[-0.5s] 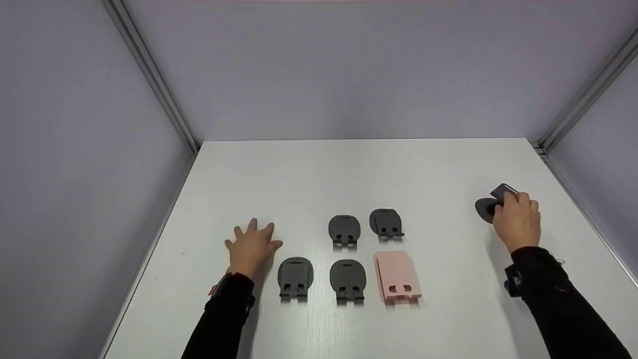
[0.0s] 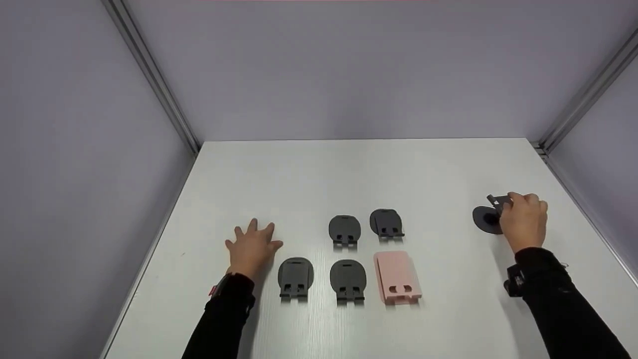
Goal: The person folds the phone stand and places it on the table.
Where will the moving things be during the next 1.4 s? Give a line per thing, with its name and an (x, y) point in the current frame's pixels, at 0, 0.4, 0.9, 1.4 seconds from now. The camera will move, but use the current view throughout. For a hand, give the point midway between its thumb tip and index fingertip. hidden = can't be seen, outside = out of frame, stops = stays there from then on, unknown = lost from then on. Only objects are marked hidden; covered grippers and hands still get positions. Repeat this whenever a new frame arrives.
dark gray round-base phone stand: (492, 213) (491, 213) (480, 214) (476, 213)
right hand: (509, 199) (508, 202) (494, 200) (495, 201)

